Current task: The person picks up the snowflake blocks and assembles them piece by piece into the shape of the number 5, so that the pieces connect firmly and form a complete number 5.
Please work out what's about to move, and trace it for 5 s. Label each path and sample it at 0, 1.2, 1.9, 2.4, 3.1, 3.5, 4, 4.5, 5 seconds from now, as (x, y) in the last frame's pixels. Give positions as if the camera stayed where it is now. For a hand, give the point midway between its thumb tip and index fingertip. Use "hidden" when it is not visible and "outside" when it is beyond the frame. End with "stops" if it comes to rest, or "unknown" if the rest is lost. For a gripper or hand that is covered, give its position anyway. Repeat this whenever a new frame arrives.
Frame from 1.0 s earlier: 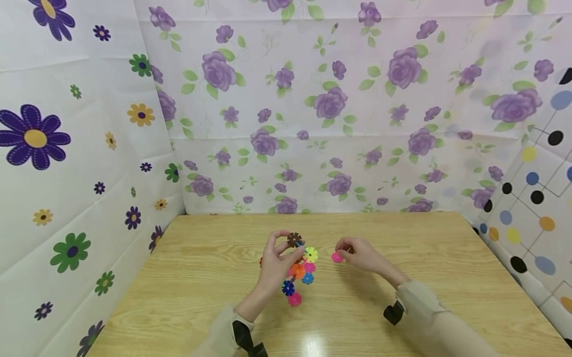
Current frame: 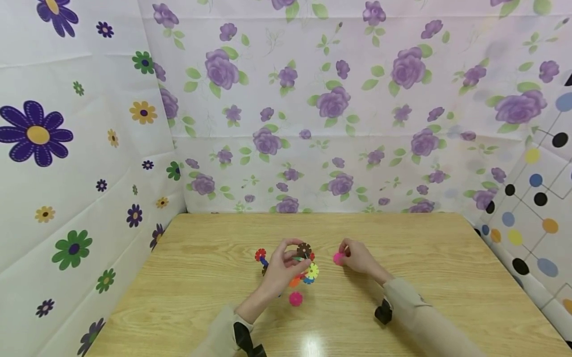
multicolored snowflake block assembly: (295, 281) (307, 287) (306, 290) (302, 296) (305, 295) (290, 280) (279, 269) (286, 271) (290, 278)
pink snowflake block: (339, 259) (331, 253) (329, 258) (326, 261) (320, 255) (297, 235) (276, 227) (282, 228) (295, 233)
left hand: (303, 249) (315, 261) (317, 257) (315, 265) (313, 260) (291, 245) (274, 236) (280, 238) (291, 243)
right hand: (336, 254) (329, 248) (327, 253) (324, 256) (321, 248) (319, 257) (314, 286) (299, 290) (290, 295)

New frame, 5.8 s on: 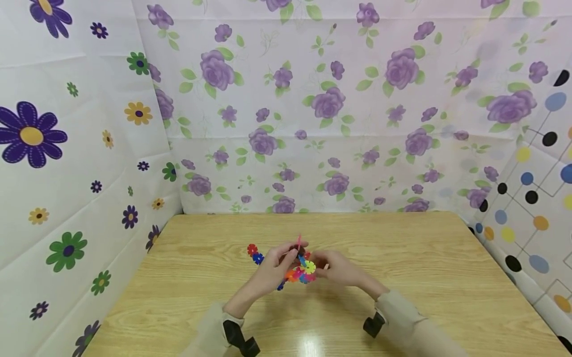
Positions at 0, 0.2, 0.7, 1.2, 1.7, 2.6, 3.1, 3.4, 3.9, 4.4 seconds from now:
multicolored snowflake block assembly: (292, 276) (292, 274) (291, 283) (296, 286) (297, 289) (296, 290) (289, 290) (283, 283) (275, 275) (275, 276)
pink snowflake block: (299, 241) (302, 243) (304, 247) (310, 257) (313, 263) (311, 264) (306, 256) (294, 245) (277, 236) (279, 237)
pink snowflake block: (312, 273) (316, 268) (318, 253) (323, 248) (321, 255) (319, 259) (314, 247) (299, 235) (278, 225) (279, 226)
left hand: (299, 245) (300, 246) (300, 248) (306, 255) (303, 269) (302, 269) (299, 265) (290, 252) (278, 238) (282, 237)
right hand: (305, 267) (308, 261) (314, 247) (319, 244) (317, 248) (316, 255) (313, 239) (310, 252) (301, 273) (298, 273)

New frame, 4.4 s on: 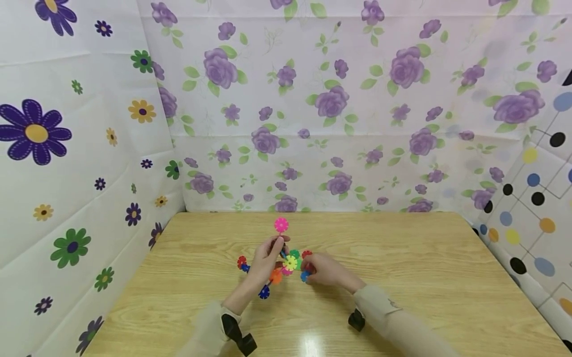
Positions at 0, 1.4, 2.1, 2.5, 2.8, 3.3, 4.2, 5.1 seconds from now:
multicolored snowflake block assembly: (277, 276) (286, 279) (301, 283) (307, 288) (310, 289) (310, 285) (298, 288) (300, 286)
pink snowflake block: (281, 236) (291, 242) (302, 247) (303, 251) (303, 254) (304, 254) (300, 254) (295, 254)
pink snowflake block: (282, 225) (293, 232) (304, 237) (304, 241) (305, 244) (305, 244) (307, 243) (300, 243)
light blue snowflake block: (305, 276) (314, 241) (316, 233) (315, 237) (315, 238) (314, 240) (317, 243) (311, 239)
left hand: (284, 237) (288, 231) (299, 237) (299, 238) (298, 238) (298, 241) (303, 241) (294, 243)
right hand: (300, 273) (311, 238) (313, 229) (312, 235) (311, 237) (314, 239) (318, 243) (312, 239)

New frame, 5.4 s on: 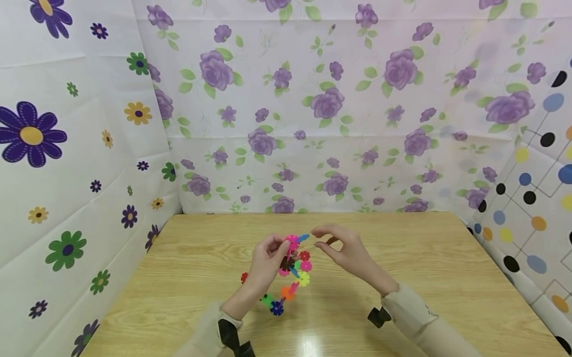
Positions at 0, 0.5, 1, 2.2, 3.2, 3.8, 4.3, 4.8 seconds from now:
multicolored snowflake block assembly: (295, 286) (289, 282) (287, 280) (282, 277) (286, 281) stops
pink snowflake block: (290, 253) (283, 251) (279, 248) (273, 248) (280, 256) (281, 257) hidden hidden
pink snowflake block: (292, 242) (285, 241) (280, 237) (276, 238) (283, 244) (286, 245) (289, 247) (295, 252)
light blue snowflake block: (303, 238) (296, 236) (290, 230) (284, 231) (293, 239) (295, 241) (299, 245) (305, 251)
pink snowflake block: (284, 271) (284, 271) (284, 271) hidden (310, 248) (316, 247) stops
left hand: (288, 241) (281, 239) (276, 234) (274, 233) (283, 240) (285, 242) (289, 246) (294, 250)
right hand: (310, 238) (307, 253) (299, 270) (283, 268) (306, 244) (312, 244) stops

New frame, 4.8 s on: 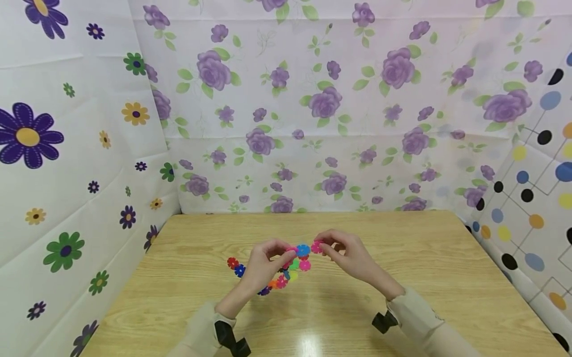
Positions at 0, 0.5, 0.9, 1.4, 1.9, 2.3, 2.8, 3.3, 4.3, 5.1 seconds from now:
multicolored snowflake block assembly: (282, 281) (284, 282) (287, 284) (287, 286) (292, 287) (290, 287) (292, 282) (295, 271) (297, 265) (297, 266)
pink snowflake block: (293, 251) (293, 250) (295, 252) (296, 253) (294, 250) (292, 249) (286, 247) (282, 242) (274, 238) (278, 243)
light blue snowflake block: (303, 250) (303, 252) (305, 253) (306, 255) (304, 252) (301, 249) (293, 240) (287, 233) (277, 227) hidden
pink snowflake block: (316, 247) (313, 249) (314, 252) (314, 253) (313, 247) (311, 245) (303, 236) (294, 226) (281, 218) (285, 223)
left hand: (292, 249) (291, 252) (293, 253) (294, 254) (293, 251) (290, 249) (283, 241) (278, 228) (274, 219) (281, 221)
right hand: (314, 243) (310, 248) (312, 250) (311, 251) (309, 246) (306, 240) (309, 242) (300, 251) (303, 261) (307, 268)

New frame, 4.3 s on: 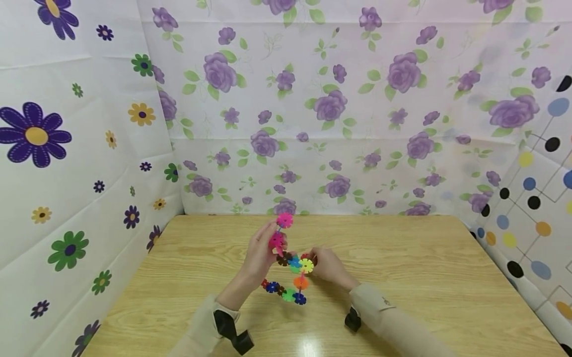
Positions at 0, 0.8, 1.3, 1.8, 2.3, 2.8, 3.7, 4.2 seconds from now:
multicolored snowflake block assembly: (300, 268) (301, 269) (304, 270) (302, 270) (302, 271) (307, 274) (313, 283) (312, 285)
pink snowflake block: (280, 251) (284, 255) (291, 255) (288, 256) (288, 257) (294, 260) (300, 268) (299, 269)
pink snowflake block: (278, 241) (282, 245) (289, 245) (287, 247) (287, 248) (292, 252) (297, 257) (296, 257)
light blue snowflake block: (281, 229) hidden hidden hidden (292, 238) (295, 242) (302, 245) (302, 246)
pink snowflake block: (285, 220) (290, 225) (296, 226) (294, 227) (295, 228) (300, 231) (307, 235) (308, 236)
pink snowflake block: hidden hidden (320, 263) (320, 252) (321, 244) (321, 242) (321, 233) (321, 234)
left hand: (278, 221) (286, 224) (292, 224) (290, 224) (289, 225) (295, 228) (301, 234) (302, 235)
right hand: (306, 264) (310, 271) (316, 261) (315, 251) (315, 243) (316, 239) stops

